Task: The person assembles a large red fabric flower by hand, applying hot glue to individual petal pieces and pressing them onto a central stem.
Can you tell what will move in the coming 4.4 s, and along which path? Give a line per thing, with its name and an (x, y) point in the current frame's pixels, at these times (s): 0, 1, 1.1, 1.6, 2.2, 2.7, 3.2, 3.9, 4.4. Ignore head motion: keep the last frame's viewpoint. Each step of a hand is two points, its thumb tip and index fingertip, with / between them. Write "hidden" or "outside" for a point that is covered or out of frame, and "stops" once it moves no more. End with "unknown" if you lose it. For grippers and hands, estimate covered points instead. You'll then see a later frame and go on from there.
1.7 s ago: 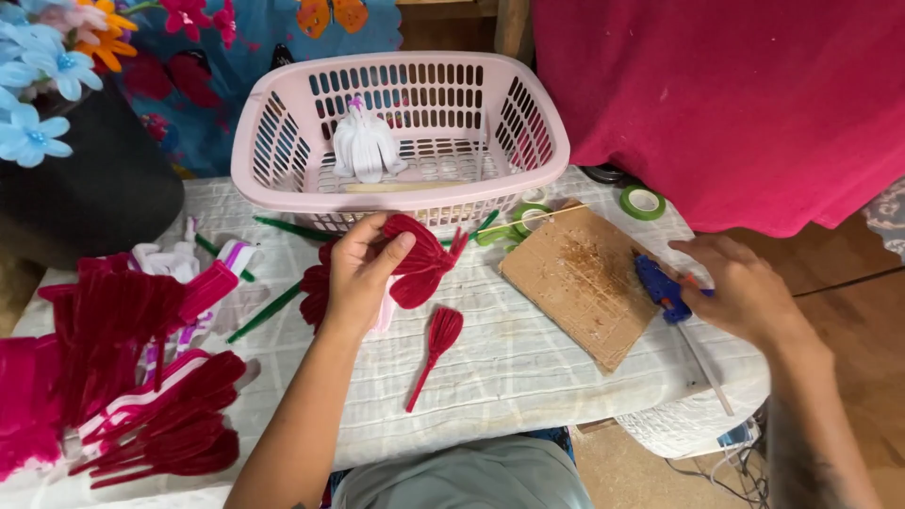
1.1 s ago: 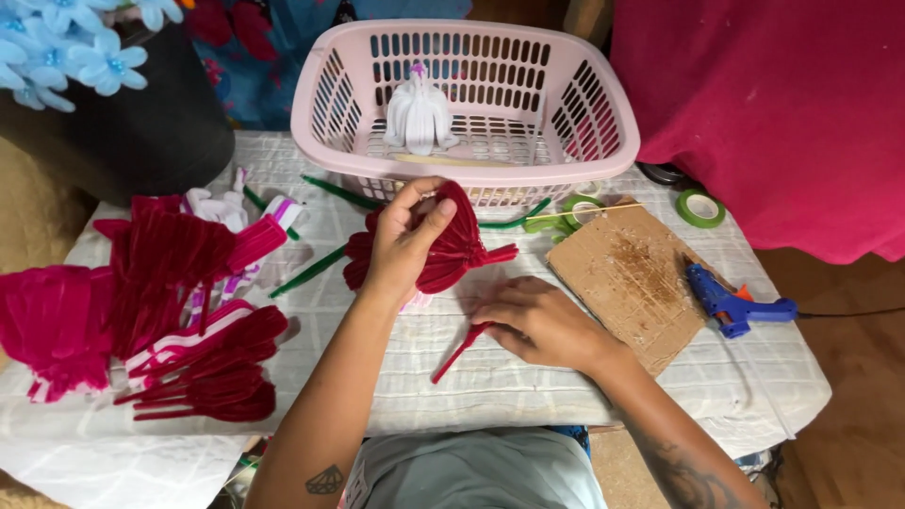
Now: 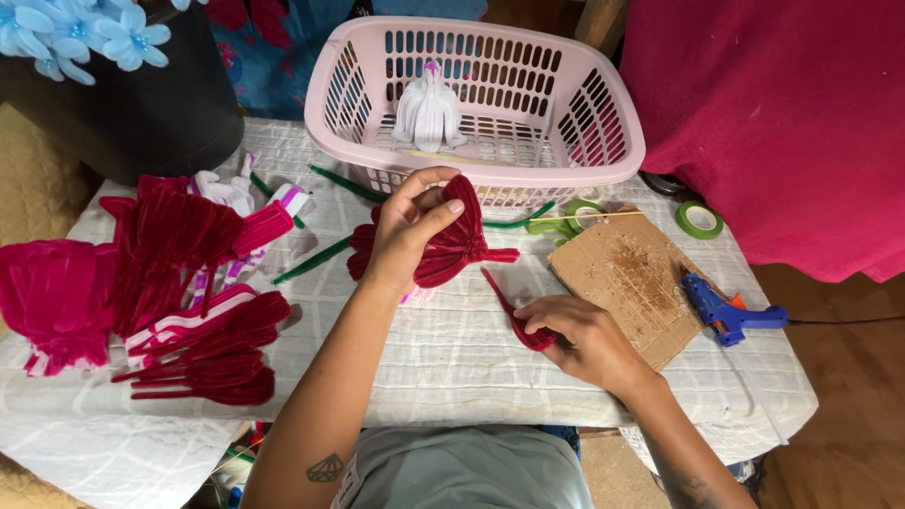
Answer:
red fabric flower head (joined petals): (454, 238) (452, 238) (452, 238) (453, 239) (458, 239) (469, 249) (478, 264) stops
single red petal with stem: (526, 328) (552, 267) (556, 264) (543, 292) (522, 272) (520, 255) (547, 229) (529, 247) (527, 249)
left hand: (460, 207)/(456, 175) (461, 208)/(454, 175) (461, 208)/(454, 175) (462, 208)/(454, 176) (467, 212)/(459, 177) (486, 227)/(483, 190) (499, 245)/(498, 225) stops
right hand: (532, 340)/(525, 331) (545, 292)/(542, 243) (547, 275)/(541, 253) (529, 297)/(524, 279) (513, 289)/(511, 277) (504, 284)/(511, 269) (540, 231)/(539, 246) (525, 248)/(525, 255) (522, 251)/(522, 256)

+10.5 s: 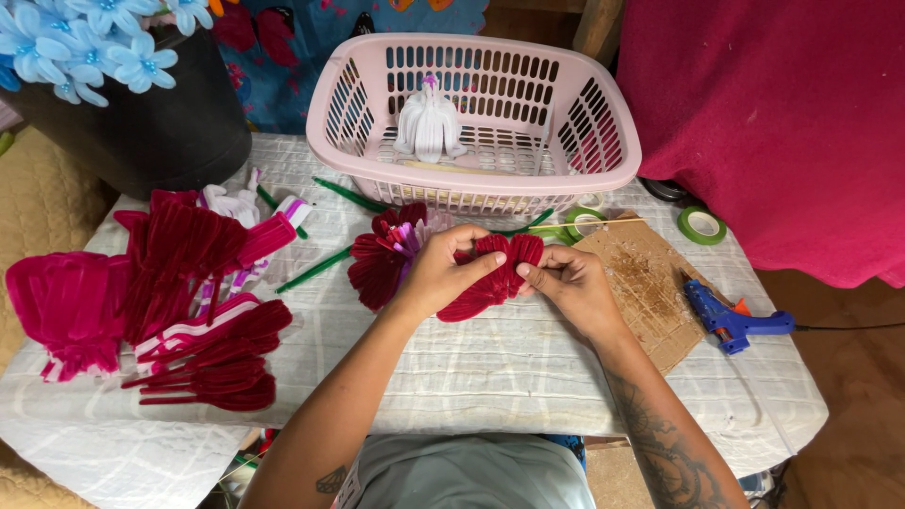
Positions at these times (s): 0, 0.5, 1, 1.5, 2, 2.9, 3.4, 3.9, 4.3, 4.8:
single red petal with stem: (525, 259) (524, 257) (525, 256) (525, 255) (524, 256) (520, 255) (517, 253) (514, 254) (508, 248) (510, 245)
right hand: (515, 267)/(519, 271) (514, 265)/(517, 270) (515, 266)/(520, 270) (514, 266)/(518, 272) (516, 264)/(519, 271) (509, 266)/(510, 272) (511, 269)/(516, 255) (507, 273)/(515, 259) (511, 269)/(511, 263) (503, 283)/(505, 277)

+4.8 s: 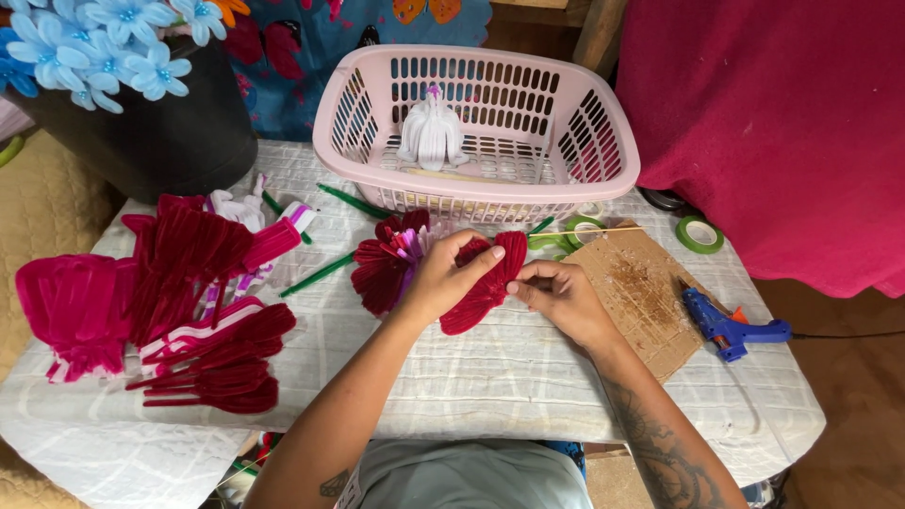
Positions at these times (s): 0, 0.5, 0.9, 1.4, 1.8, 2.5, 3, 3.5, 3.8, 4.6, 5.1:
red fabric flower head (joined petals): (482, 284) (493, 267) (491, 265) (492, 262) (492, 262) (493, 262) (493, 262) (494, 262) (496, 263) (491, 274) (490, 274)
single red petal with stem: (512, 252) (530, 240) (527, 239) (527, 239) (526, 240) (526, 239) (526, 241) (527, 243) (530, 243) (525, 245) (523, 246)
left hand: (503, 249)/(500, 250) (509, 272)/(507, 238) (512, 274)/(502, 254) (513, 272)/(504, 255) (513, 272)/(504, 256) (516, 271)/(505, 258) (516, 271)/(506, 258) (514, 268)/(505, 256) (514, 270)/(507, 256) (500, 238)/(503, 260) (507, 262)/(503, 263)
right hand: (505, 289)/(506, 284) (524, 271)/(525, 270) (521, 270)/(521, 265) (521, 269)/(521, 269) (520, 270)/(521, 269) (517, 267)/(518, 269) (519, 266)/(520, 274) (519, 266)/(518, 266) (522, 261)/(518, 271) stops

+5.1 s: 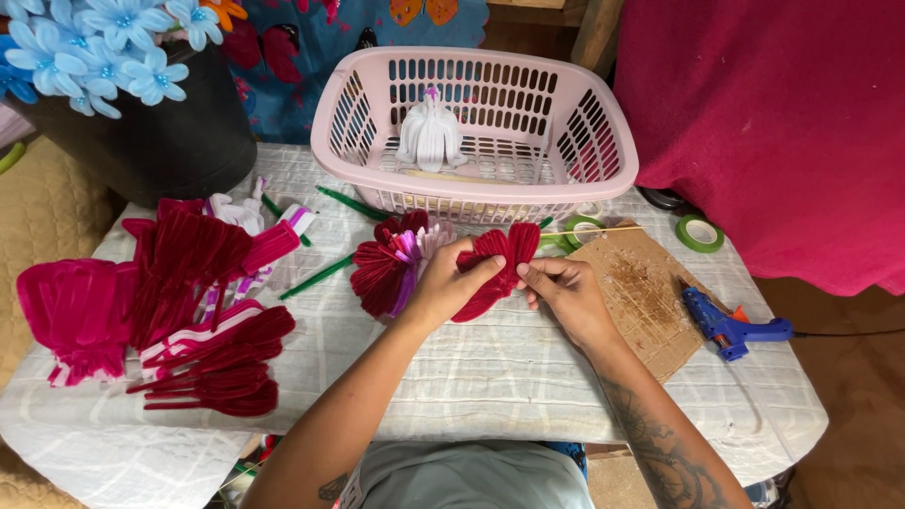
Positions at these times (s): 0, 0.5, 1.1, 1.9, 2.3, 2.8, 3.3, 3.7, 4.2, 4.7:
right hand: (516, 266)/(513, 273) (518, 267)/(513, 275) (514, 271)/(512, 285) (513, 276)/(510, 287) (510, 276)/(509, 285) (527, 257)/(520, 256) (531, 255)/(534, 263) (534, 252)/(529, 251) (524, 262)/(524, 262) (520, 264)/(522, 258)

